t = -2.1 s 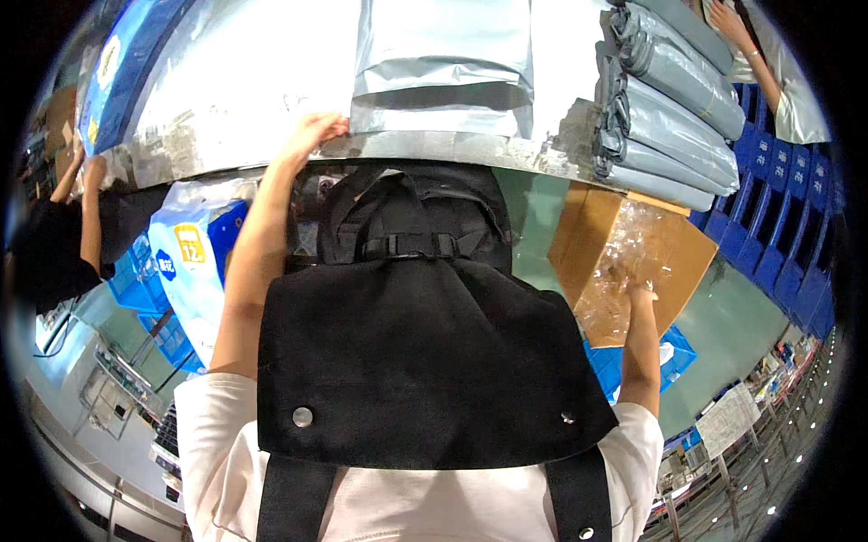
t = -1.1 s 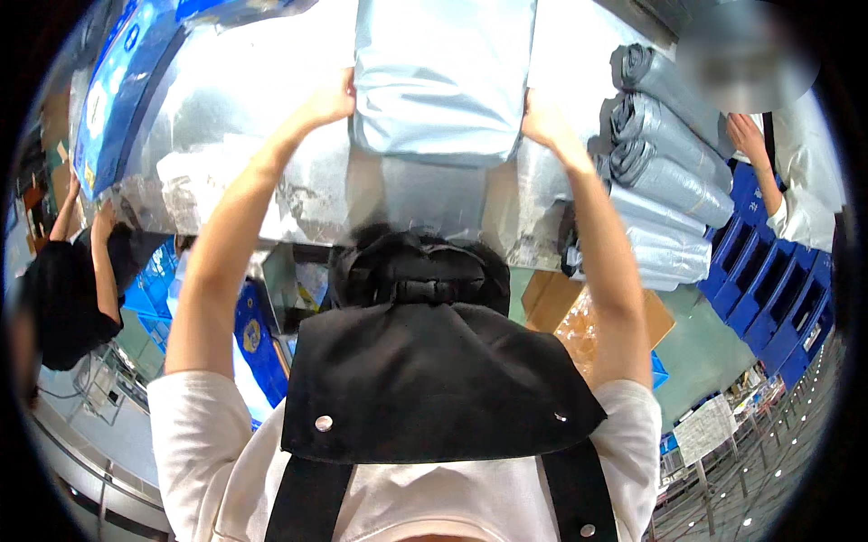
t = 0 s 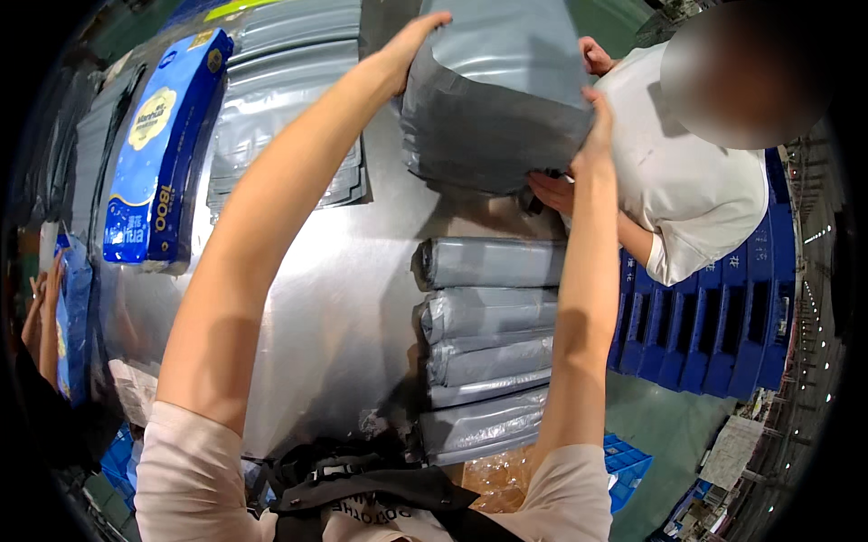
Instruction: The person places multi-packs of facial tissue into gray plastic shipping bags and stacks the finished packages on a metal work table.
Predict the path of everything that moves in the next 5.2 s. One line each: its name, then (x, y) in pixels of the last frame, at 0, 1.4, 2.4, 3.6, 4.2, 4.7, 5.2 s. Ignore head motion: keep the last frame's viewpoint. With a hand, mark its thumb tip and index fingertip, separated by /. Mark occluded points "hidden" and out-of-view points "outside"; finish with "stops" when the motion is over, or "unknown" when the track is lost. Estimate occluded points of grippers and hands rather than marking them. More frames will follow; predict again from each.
gray plastic shipping bag: (499, 88) (514, 48) (514, 48) (514, 48) (514, 48) hidden hidden
blue Manhua tissue pack: (163, 142) (119, 224) (145, 405) (275, 277) stops
gray plastic shipping bag: (289, 135) (289, 135) (289, 135) (321, 96) (326, 123) (215, 199) (272, 327)
left hand: (460, 6)/(456, 30) (172, 297)/(169, 302) (165, 395)/(181, 381) (252, 143)/(253, 141) (230, 156)/(227, 160) (227, 227)/(225, 223) (237, 393)/(246, 392)
right hand: (600, 86)/(586, 74) (227, 284)/(241, 265) (203, 455)/(209, 372) (270, 120)/(285, 126) (354, 117)/(366, 112) (354, 214)/(358, 217) (347, 408)/(355, 410)

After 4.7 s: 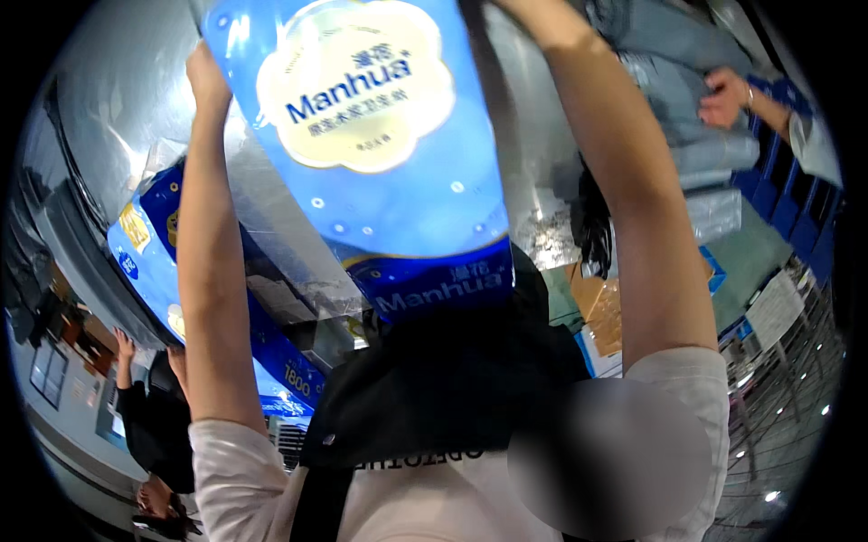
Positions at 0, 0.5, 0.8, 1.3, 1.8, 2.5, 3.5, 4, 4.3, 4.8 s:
blue Manhua tissue pack: (366, 115) (366, 115) (366, 115) (397, 179) (396, 150) (396, 103) hidden hidden hidden hidden
gray plastic shipping bag: (201, 16) (353, 114) (353, 118) (371, 139) (389, 163) (410, 183) (388, 144) (393, 148) (394, 142) (377, 147)
left hand: (237, 35)/(232, 36) (331, 224)/(342, 218) (343, 222)/(350, 207) (353, 234)/(351, 216) (385, 273)/(373, 267) (385, 215)/(380, 159) (344, 238)/(341, 234) (347, 241)/(349, 234) (330, 218)/(327, 210) (290, 252)/(277, 238)
right hand: outside (485, 196)/(494, 195) (478, 265)/(482, 256) (406, 268)/(402, 258) (433, 214)/(436, 192) (466, 190)/(454, 160) (360, 183)/(348, 155) (407, 220)/(406, 213) (418, 236)/(418, 229) (599, 262)/(597, 257)

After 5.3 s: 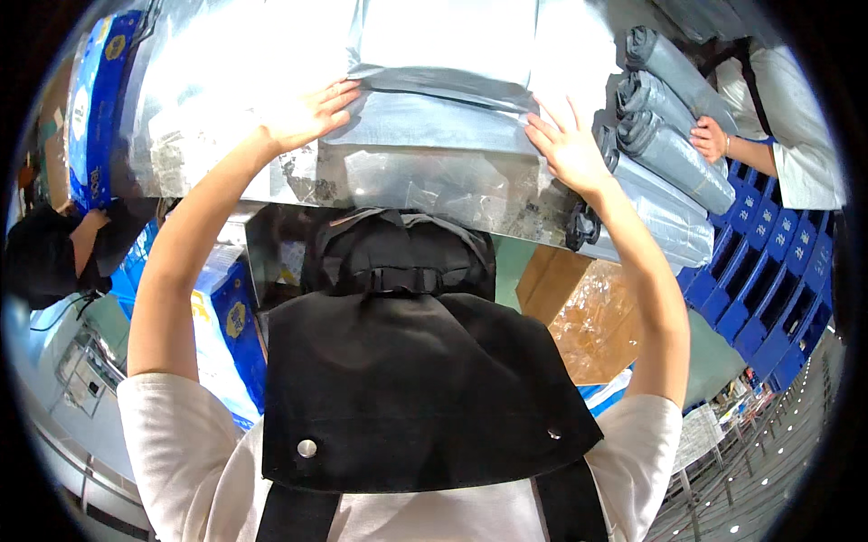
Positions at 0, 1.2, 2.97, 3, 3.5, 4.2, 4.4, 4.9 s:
gray plastic shipping bag: (442, 54) (450, 23) hidden hidden hidden hidden hidden hidden
blue Manhua tissue pack: (224, 325) (224, 325) (224, 325) (224, 325) (237, 291) (204, 208) (217, 102) outside
left hand: (338, 119)/(350, 100) (361, 19)/(368, 18) unknown
right hand: (552, 149)/(528, 126) (507, 56)/(505, 54) unknown

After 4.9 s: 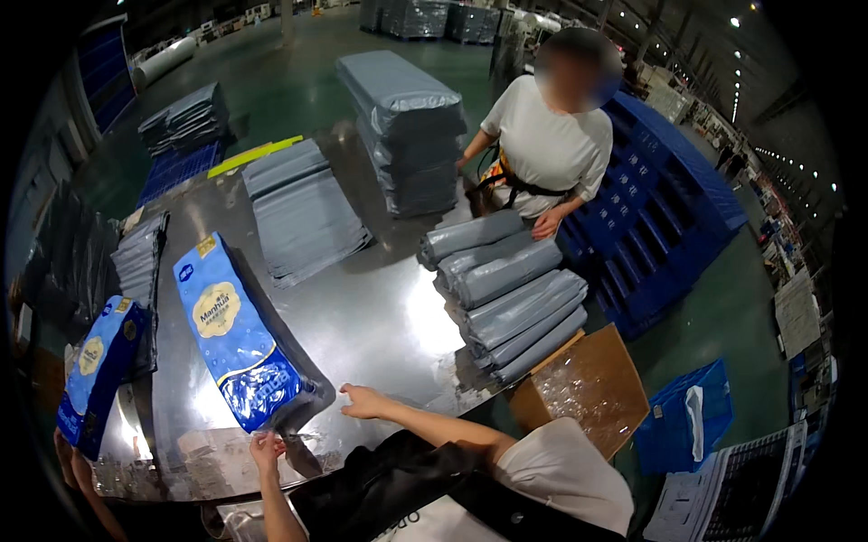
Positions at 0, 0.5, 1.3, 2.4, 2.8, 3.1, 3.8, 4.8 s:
blue Manhua tissue pack: (233, 328) (267, 386) (341, 304) (341, 304) (341, 304) (341, 304) hidden hidden
gray plastic shipping bag: (306, 224) (306, 224) (306, 224) (352, 193) (356, 243) (363, 352) (362, 359) (366, 376)
left hand: (267, 428)/(272, 434) (261, 479)/(269, 470) (294, 336)/(284, 336) unknown
right hand: (343, 409)/(344, 388) (326, 390)/(317, 397) (372, 288)/(392, 272) (349, 199)/(357, 201) (370, 250)/(373, 245) (434, 377)/(435, 373) (438, 382)/(451, 382) (399, 436)/(398, 434)

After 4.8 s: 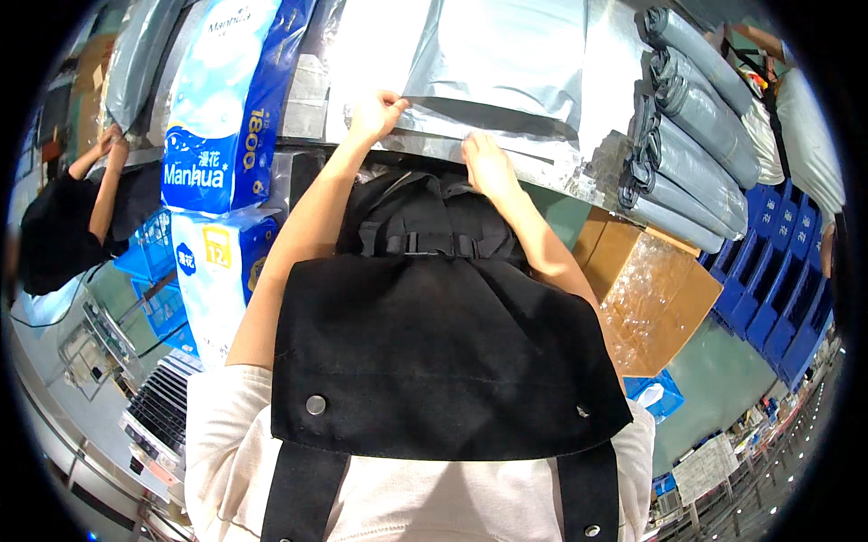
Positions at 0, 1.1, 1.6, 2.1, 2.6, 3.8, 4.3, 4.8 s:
gray plastic shipping bag: (495, 61) (482, 76) (490, 64) (496, 33) outside hidden hidden hidden
left hand: (406, 103)/(399, 105) (382, 115)/(376, 124) (383, 99)/(414, 77) (380, 61)/(397, 54) outside unknown
right hand: (474, 155)/(475, 152) (575, 229)/(578, 222) (582, 148)/(566, 115) (589, 101)/(587, 97) (577, 13)/(564, 18) unknown

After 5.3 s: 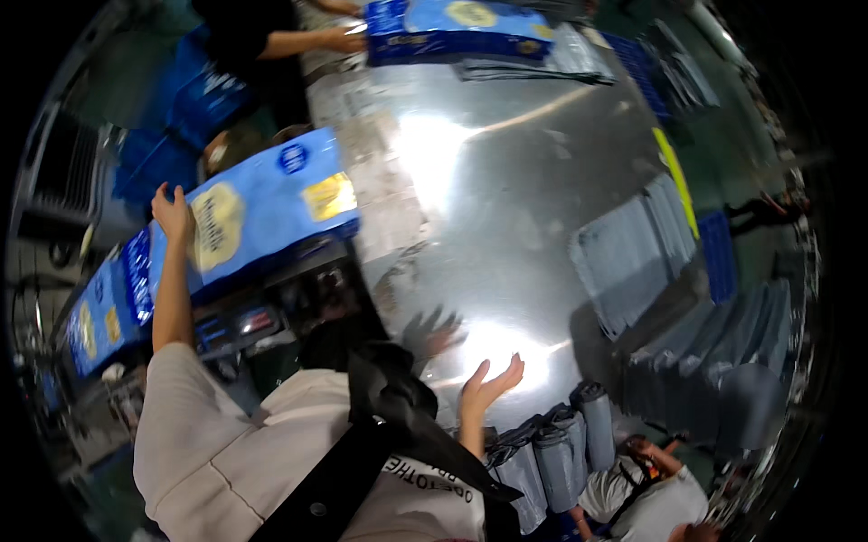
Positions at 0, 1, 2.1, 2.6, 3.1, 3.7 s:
blue Manhua tissue pack: (251, 217) (459, 182) (518, 321) (558, 318) (582, 332) (591, 310)
gray plastic shipping bag: (624, 264) (624, 264) (624, 264) (624, 264) (633, 253) (647, 248)
left hand: (175, 193)/(165, 189) (350, 198)/(326, 214) (447, 328)/(456, 319) (460, 339)/(454, 334) (569, 249)/(566, 247) (635, 244)/(631, 241)
right hand: (488, 362)/(516, 356) (452, 335)/(466, 328) (524, 368)/(516, 358) (512, 414)/(521, 394) (624, 316)/(646, 321) (644, 260)/(653, 265)

